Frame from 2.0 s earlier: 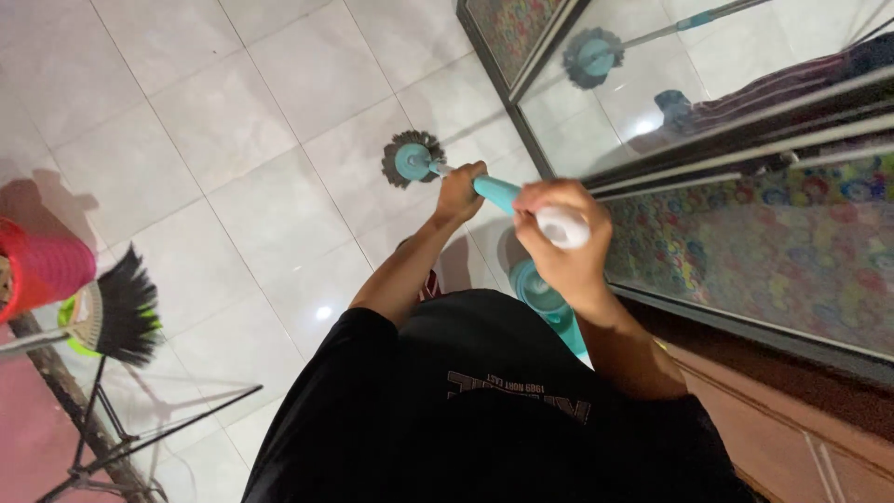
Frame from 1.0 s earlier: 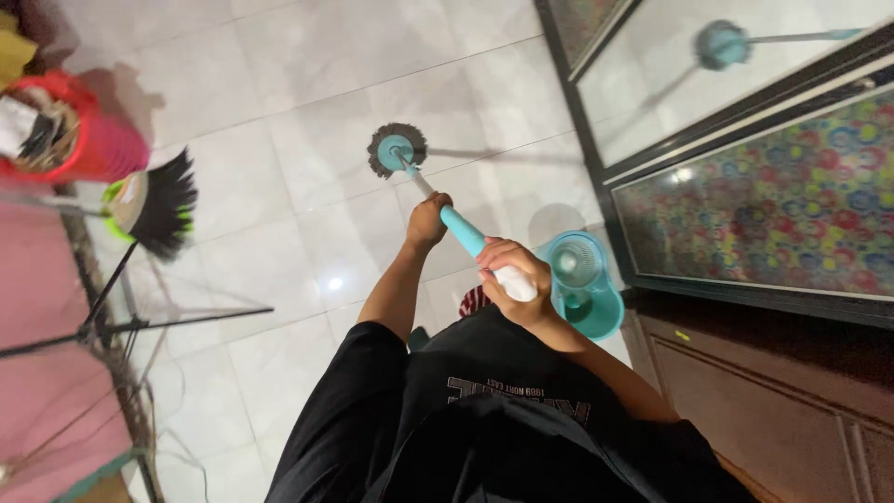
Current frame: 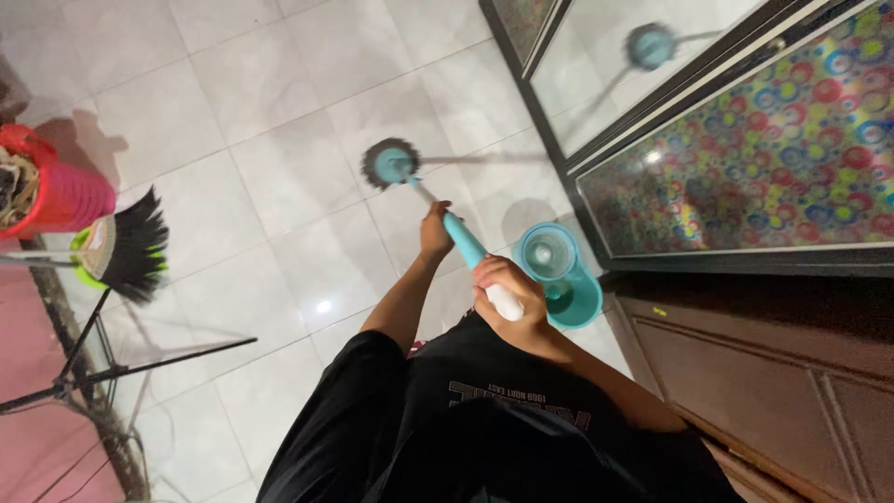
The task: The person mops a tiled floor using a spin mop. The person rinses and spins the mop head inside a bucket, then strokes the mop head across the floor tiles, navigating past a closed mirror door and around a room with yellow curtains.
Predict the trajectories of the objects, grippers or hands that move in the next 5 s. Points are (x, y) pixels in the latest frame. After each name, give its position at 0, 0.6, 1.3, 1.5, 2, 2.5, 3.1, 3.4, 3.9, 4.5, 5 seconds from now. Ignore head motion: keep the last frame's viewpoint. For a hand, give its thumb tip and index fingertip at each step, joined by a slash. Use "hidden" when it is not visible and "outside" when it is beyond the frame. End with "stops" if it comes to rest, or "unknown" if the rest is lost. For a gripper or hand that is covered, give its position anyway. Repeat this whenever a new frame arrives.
teal spin mop: (426, 196) (502, 55) outside outside outside outside outside outside outside outside outside
left hand: (457, 217)/(448, 201) (527, 136)/(529, 99) (526, 77)/(530, 64) (506, 28)/(508, 12) outside outside outside outside outside outside outside
right hand: (471, 291)/(481, 283) (518, 144)/(530, 129) (519, 67)/(525, 49) (489, 24)/(496, 4) outside outside outside outside outside outside outside

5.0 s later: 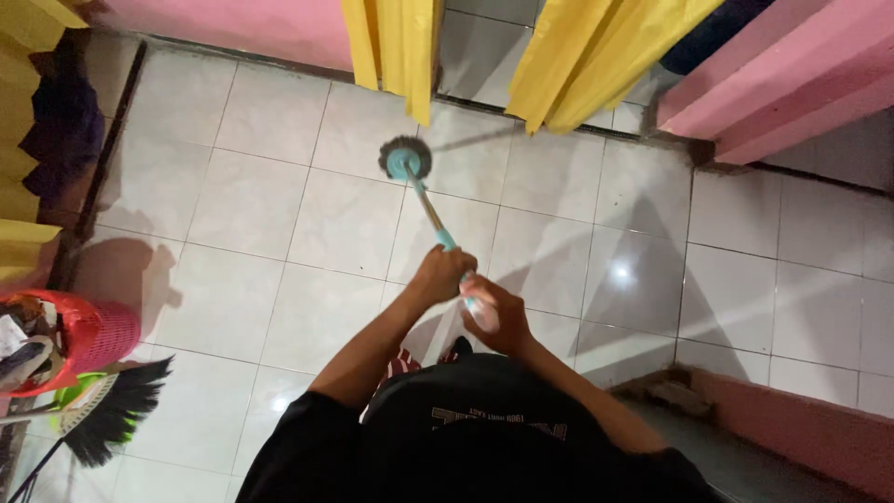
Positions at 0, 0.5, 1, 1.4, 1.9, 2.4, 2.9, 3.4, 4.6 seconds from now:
teal spin mop: (433, 217) (397, 127) (456, 190) (467, 158) (503, 256) (513, 185) (525, 193) (521, 171) (460, 128)
left hand: (464, 275)/(467, 270) (423, 193)/(428, 178) (468, 263)/(476, 252) (471, 222)/(476, 215) (507, 324)/(512, 318) (506, 248)/(510, 243) (518, 262)/(519, 255) (515, 234)/(523, 223) (452, 192)/(464, 178)
right hand: (464, 310)/(466, 290) (412, 210)/(412, 191) (451, 277)/(459, 252) (450, 239)/(458, 220) (476, 359)/(510, 321) (487, 265)/(498, 246) (506, 281)/(520, 259) (500, 255)/(513, 234) (431, 200)/(439, 180)

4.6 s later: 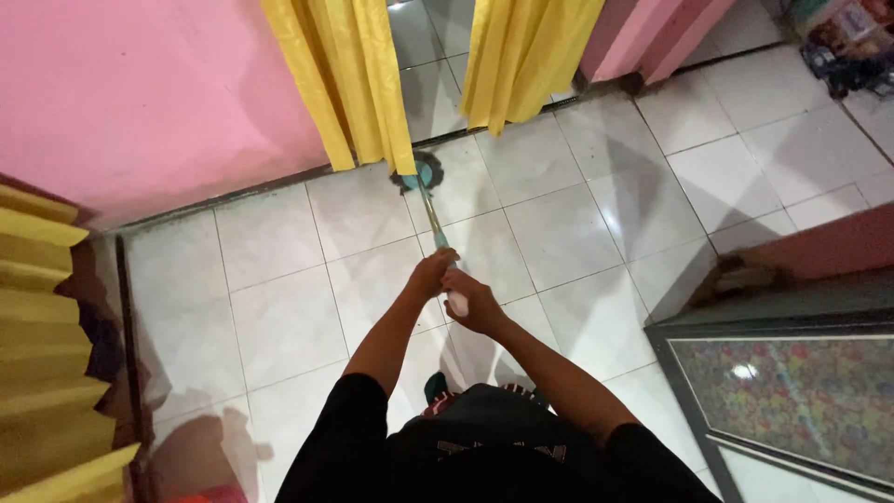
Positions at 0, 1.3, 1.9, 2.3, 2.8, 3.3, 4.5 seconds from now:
teal spin mop: (434, 222) (579, 335) (563, 192) (599, 222) (615, 180) (696, 266) (691, 239)
left hand: (453, 277)/(457, 259) (594, 394)/(601, 381) (535, 267)/(544, 228) (611, 296)/(620, 281) (616, 252)/(624, 229) (701, 349)/(712, 331) (669, 353)/(666, 300)
right hand: (447, 304)/(445, 283) (616, 443)/(621, 431) (553, 264)/(557, 252) (628, 306)/(627, 291) (629, 257)/(629, 247) (739, 372)/(745, 356) (696, 317)/(696, 308)

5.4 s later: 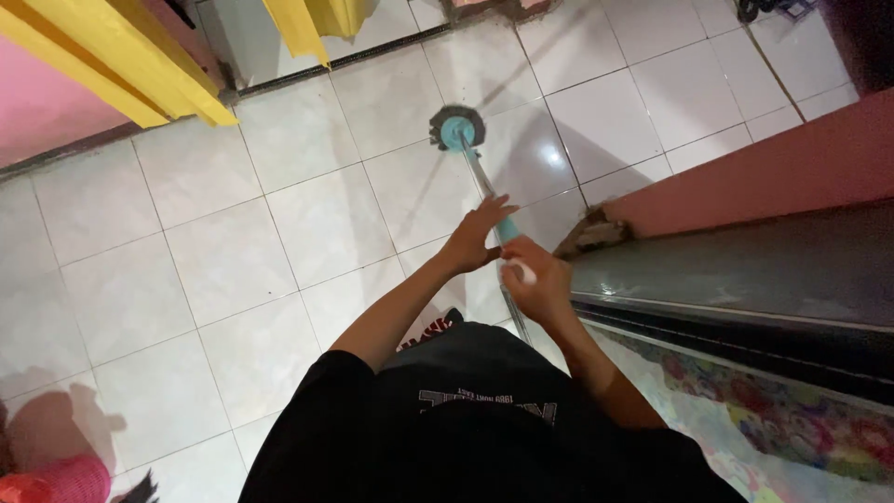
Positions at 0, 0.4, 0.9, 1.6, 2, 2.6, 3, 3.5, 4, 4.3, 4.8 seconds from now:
teal spin mop: (483, 183) (493, 127) (447, 219) (360, 110) (375, 141) (515, 233) (458, 248) (325, 313) (386, 369) (432, 365) (445, 376)
left hand: (503, 250)/(510, 200) (498, 237)/(487, 175) (491, 270)/(492, 256) (383, 165)/(386, 157) (405, 188)/(408, 176) (498, 277)/(506, 269) (449, 290)/(456, 284) (376, 350)/(372, 334) (434, 400)/(436, 386) (464, 403)/(465, 377) (490, 434)/(493, 397)
right hand: (509, 260)/(507, 247) (500, 206)/(500, 193) (500, 315)/(497, 298) (370, 206)/(363, 193) (392, 246)/(386, 236) (454, 321)/(461, 314) (411, 357)/(417, 349) (379, 432)/(372, 426) outside (455, 499)/(454, 485) (483, 483)/(481, 472)

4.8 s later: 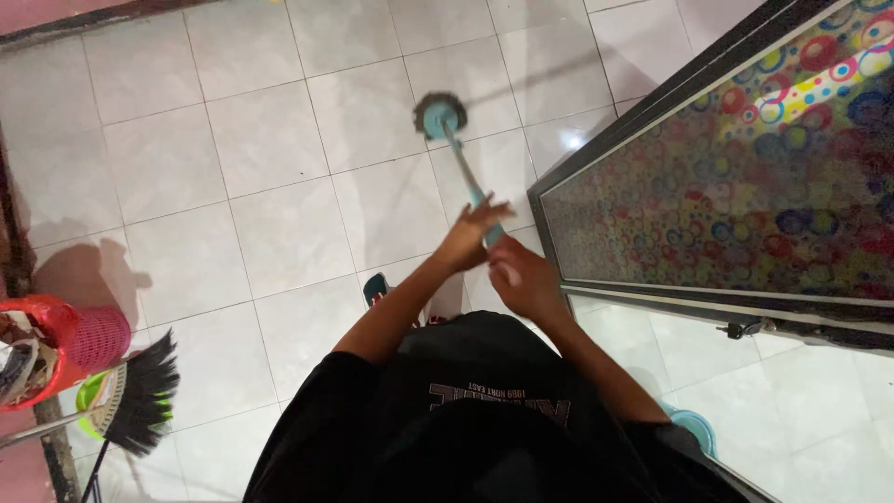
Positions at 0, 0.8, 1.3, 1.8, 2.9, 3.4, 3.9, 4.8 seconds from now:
teal spin mop: (468, 176) (474, 172) (489, 180) (484, 172) (476, 147) (471, 164) (525, 99) (497, 161)
left hand: (501, 252)/(509, 211) (511, 229)/(514, 218) (524, 244)/(528, 232) (511, 241)/(512, 230) (500, 220)/(500, 213) (506, 224)/(510, 205) (550, 178)/(554, 147) (490, 222)/(498, 202)
right hand: (494, 263)/(494, 252) (502, 254)/(503, 248) (523, 265)/(523, 254) (508, 267)/(507, 257) (495, 249)/(494, 237) (512, 269)/(514, 254) (548, 202)/(553, 195) (492, 269)/(498, 262)

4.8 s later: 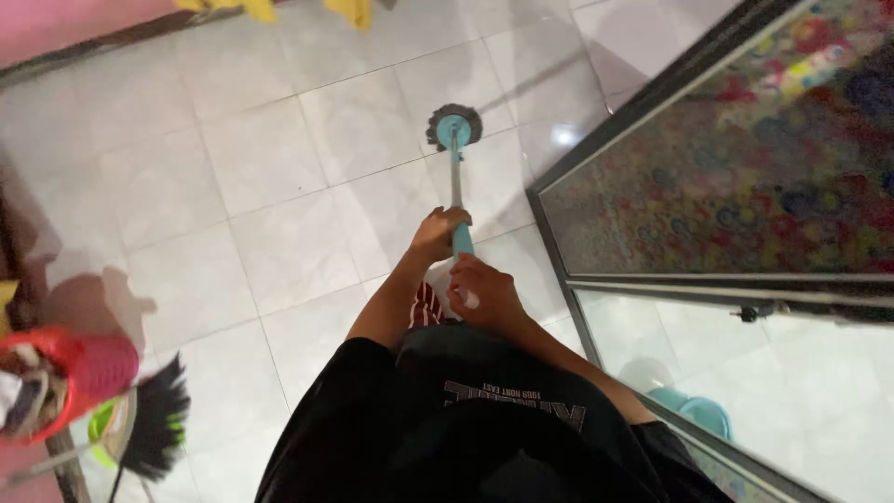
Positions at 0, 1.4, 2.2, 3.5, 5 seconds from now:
teal spin mop: (457, 184) (244, 162) (214, 59) (122, 106) (170, 47)
left hand: (460, 243)/(465, 224) (323, 229)/(306, 185) (305, 131)/(290, 99) (225, 133)/(216, 124) (277, 95)/(262, 71)
right hand: (451, 292)/(455, 285) (298, 245)/(291, 235) (291, 137)/(278, 125) (240, 147)/(233, 144) (217, 109)/(207, 96)

